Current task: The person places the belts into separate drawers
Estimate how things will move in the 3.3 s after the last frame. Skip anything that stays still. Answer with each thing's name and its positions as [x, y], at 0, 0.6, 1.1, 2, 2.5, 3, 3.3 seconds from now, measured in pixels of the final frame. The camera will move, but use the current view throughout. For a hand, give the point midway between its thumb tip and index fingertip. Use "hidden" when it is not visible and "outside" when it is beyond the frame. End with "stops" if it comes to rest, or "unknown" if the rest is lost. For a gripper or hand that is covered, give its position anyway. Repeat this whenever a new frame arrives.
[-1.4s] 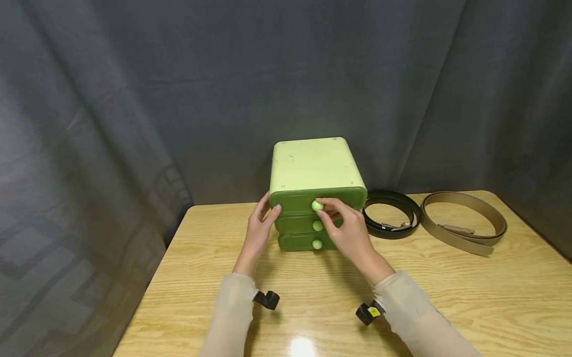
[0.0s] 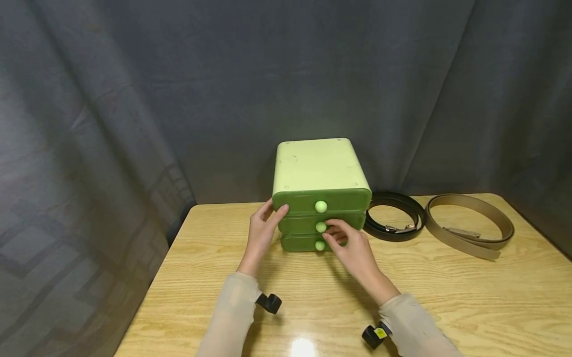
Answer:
green middle drawer with round knob: [320, 225] [321, 225] [321, 226] [321, 232] [321, 234] [323, 238] [324, 240]
right hand: [327, 231] [322, 231] [322, 234] [323, 242] [324, 246] [325, 252] [326, 256]

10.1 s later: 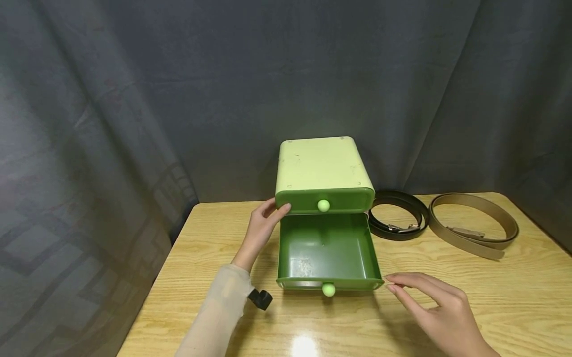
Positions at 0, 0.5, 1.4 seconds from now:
right hand: [397, 291] [405, 272] [402, 248]

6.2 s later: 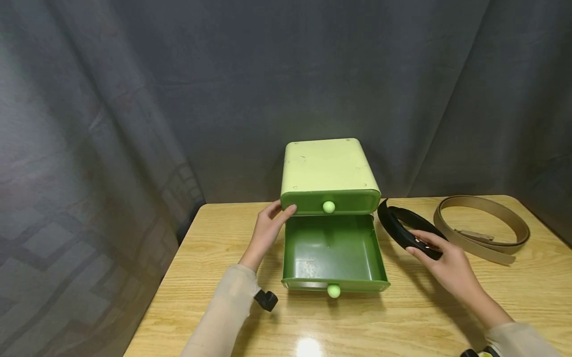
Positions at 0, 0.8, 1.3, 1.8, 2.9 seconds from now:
coiled black belt: [413, 229] [419, 240] [421, 247] [422, 253] [410, 264]
right hand: [415, 244] [423, 256] [426, 263] [430, 272] [416, 292]

